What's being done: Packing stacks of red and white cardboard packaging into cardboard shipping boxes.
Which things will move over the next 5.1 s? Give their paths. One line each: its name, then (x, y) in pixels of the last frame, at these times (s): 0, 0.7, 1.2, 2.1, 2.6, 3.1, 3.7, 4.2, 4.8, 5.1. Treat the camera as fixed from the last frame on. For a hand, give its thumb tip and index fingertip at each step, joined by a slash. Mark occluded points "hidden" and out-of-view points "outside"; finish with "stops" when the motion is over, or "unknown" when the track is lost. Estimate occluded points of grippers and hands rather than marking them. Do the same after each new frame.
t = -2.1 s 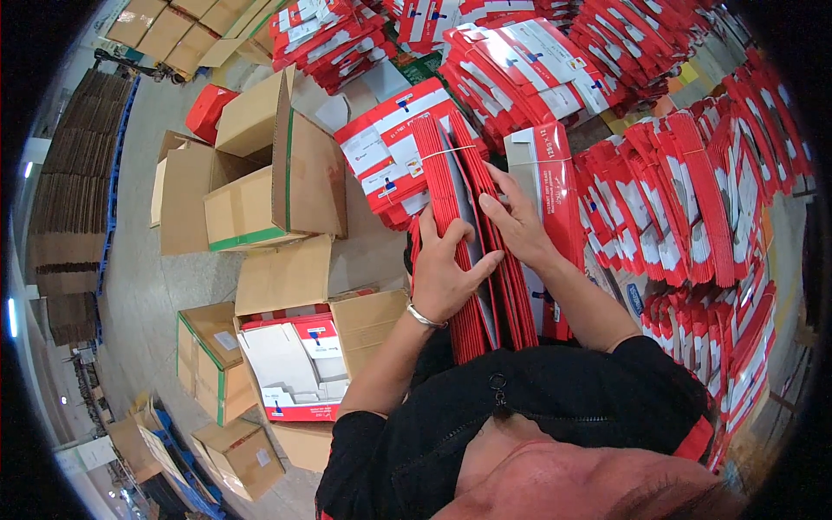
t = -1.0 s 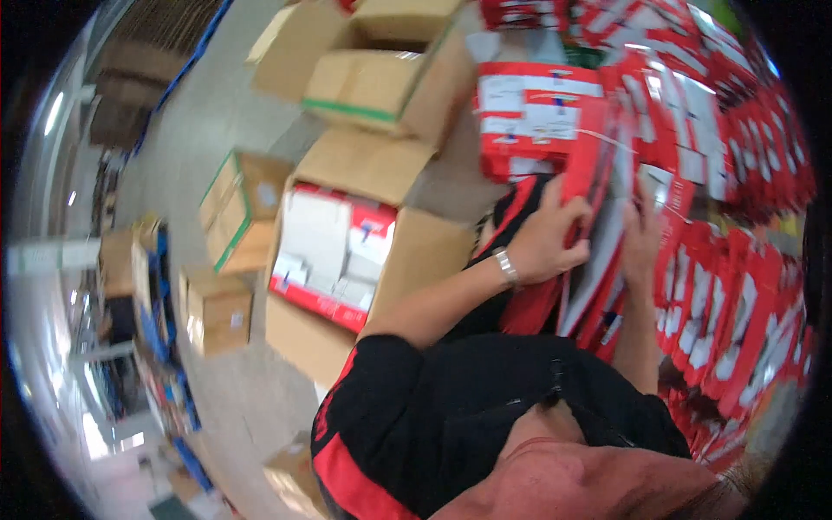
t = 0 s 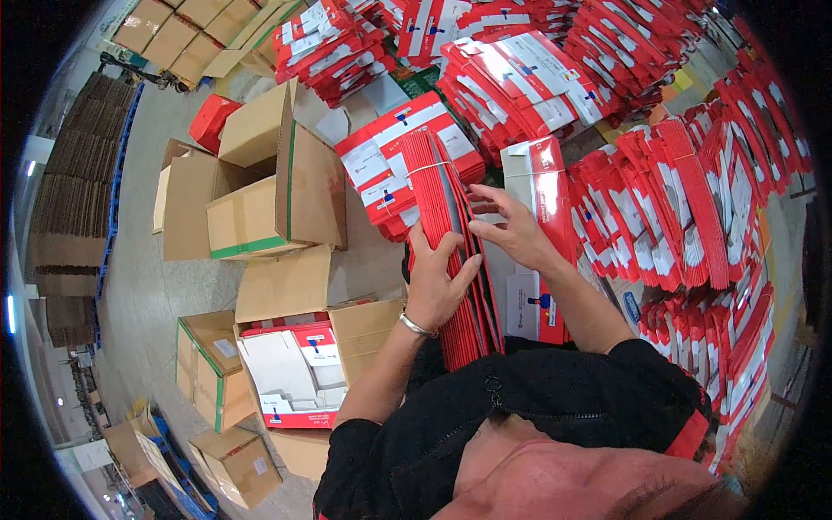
tied bundle of red and white flat cartons: (452, 247) (433, 251) (423, 264) (410, 261) (393, 249) (396, 256) stops
tied bundle of red and white flat cartons: (541, 224) (542, 232) (521, 224) (493, 240) (485, 235) (482, 235) (472, 239) (465, 233) (469, 231) (472, 233)
left hand: (477, 263)/(461, 244) (446, 259)/(433, 216) (457, 268)/(457, 253) (476, 250)/(453, 213) (438, 244)/(443, 200) (448, 233)/(445, 202) (467, 241)/(445, 205) (469, 244)/(441, 197) (469, 241)/(445, 195) (447, 246)/(432, 202)
right hand: (472, 225)/(472, 186) (561, 168)/(562, 142) (535, 162)/(540, 138) (476, 215)/(493, 151) (469, 214)/(489, 155) (468, 214)/(486, 155) (465, 213)/(479, 156) (463, 210)/(477, 155) (469, 208)/(483, 154) (473, 209)/(489, 155)

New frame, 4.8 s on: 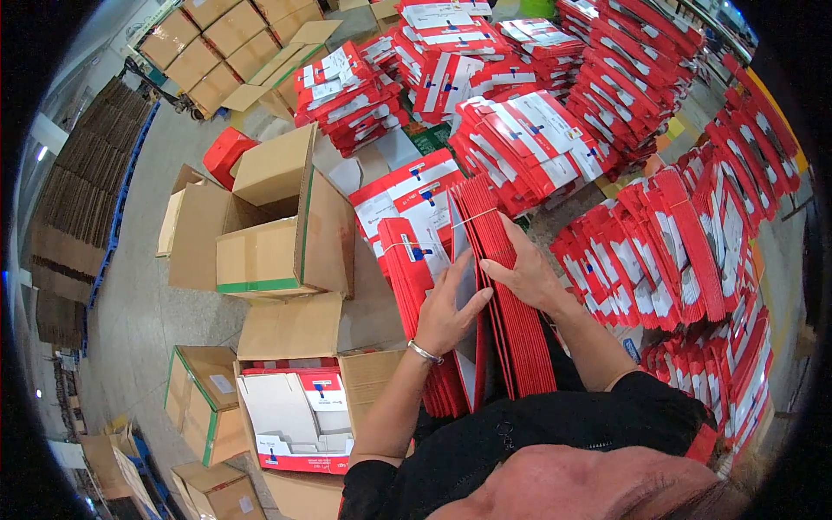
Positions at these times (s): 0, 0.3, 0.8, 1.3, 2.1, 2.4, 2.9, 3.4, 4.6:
tied bundle of red and white flat cartons: (495, 282) (498, 285) (493, 285) (491, 284) (490, 285) (491, 287) (487, 288) (486, 287) (482, 294)
left hand: (488, 294)/(465, 250) (466, 298)/(454, 257) (484, 299)/(465, 294) (482, 300)/(465, 287) (468, 301)/(457, 285) (470, 302)/(459, 286) (496, 307)/(468, 294) (470, 301)/(459, 289) (475, 311)/(470, 288)

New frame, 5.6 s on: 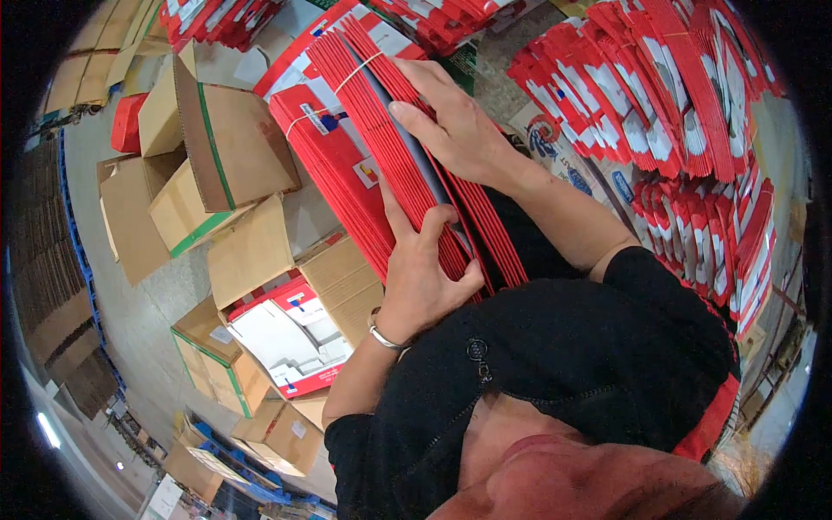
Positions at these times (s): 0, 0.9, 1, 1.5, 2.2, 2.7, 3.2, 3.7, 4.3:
tied bundle of red and white flat cartons: (348, 188) (342, 186) (338, 188) (336, 185) (336, 186) (334, 186) (334, 195) (375, 185) (353, 244)
tied bundle of red and white flat cartons: (416, 162) (409, 161) (402, 162) (403, 161) (402, 158) (392, 160) (389, 162) (428, 151) (374, 98)
left hand: (465, 260)/(446, 210) (415, 161)/(395, 152) (426, 162)/(397, 157) (413, 170)/(390, 162) (412, 167)/(391, 155) (428, 164)/(389, 153) (405, 166)/(337, 128) (365, 174)/(309, 167) (296, 247)/(283, 228)
right hand: (399, 109)/(395, 62) (402, 106)/(394, 63) (401, 105)/(391, 57) (405, 108)/(393, 54) (408, 110)/(397, 64) (393, 122)/(382, 74) (416, 108)/(394, 66) (438, 169)/(420, 170) (441, 19)/(441, 3)

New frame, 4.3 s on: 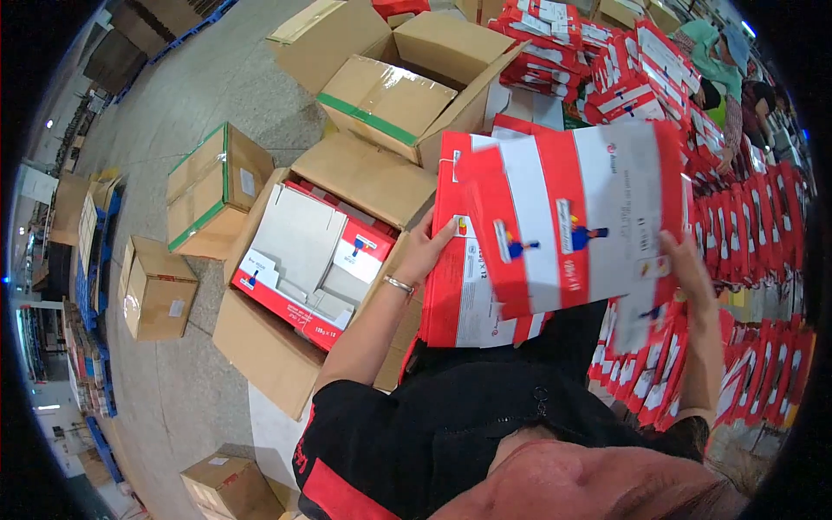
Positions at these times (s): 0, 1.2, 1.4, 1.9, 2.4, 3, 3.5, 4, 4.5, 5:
tied bundle of red and white flat cartons: (474, 266) (426, 285) (332, 291) (315, 294) (300, 287) (307, 279) (307, 279) (307, 279) (307, 279) (306, 297)
tied bundle of red and white flat cartons: (578, 221) (459, 242) (363, 247) (328, 268) stops
left hand: (459, 222)/(451, 201) (397, 213)/(384, 202) (305, 217)/(299, 206) (281, 255)/(250, 240) (285, 286)/(249, 284) (273, 256)/(257, 233) (303, 259)/(284, 237) (300, 250)/(278, 231) (265, 292)/(232, 294) (268, 318)/(258, 319)
right hand: (658, 236)/(658, 227) (532, 239)/(525, 228) (427, 270)/(429, 247) (387, 297)/(378, 252) (390, 263)/(366, 237) (365, 280)/(349, 237) (365, 280)/(354, 240) (367, 281)/(353, 238) (410, 224)/(422, 190) (404, 238)/(414, 209)

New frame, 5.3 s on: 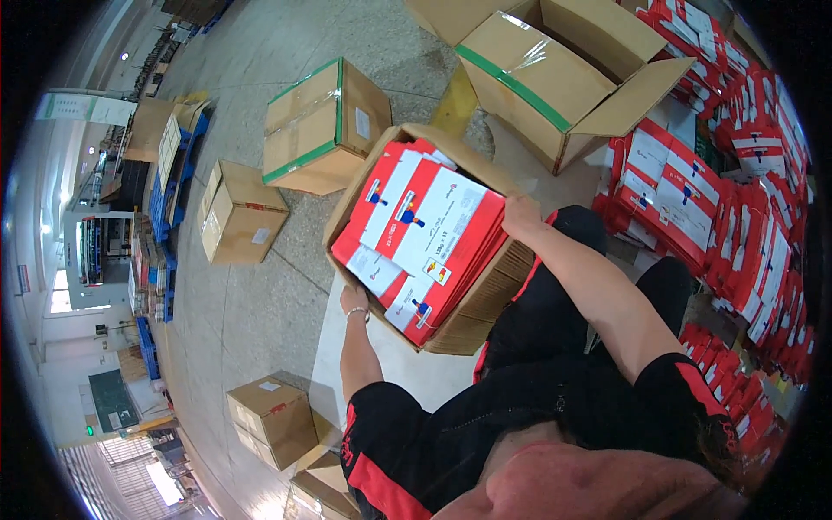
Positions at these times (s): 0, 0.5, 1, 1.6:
tied bundle of red and white flat cartons: (426, 234) (364, 325) (357, 351) (353, 338)
open brown cardboard shipping box: (435, 244) (375, 305) (371, 328) (385, 353)
open cardboard box with green tape: (562, 71) (562, 71) (562, 71) (558, 132)
left hand: (360, 285)/(354, 290) (379, 397)/(383, 402) (380, 411)/(392, 414) (355, 427)/(358, 427)
right hand: (507, 219)/(513, 197) (414, 232)/(397, 207) (582, 85)/(609, 68) (526, 229)/(533, 225)

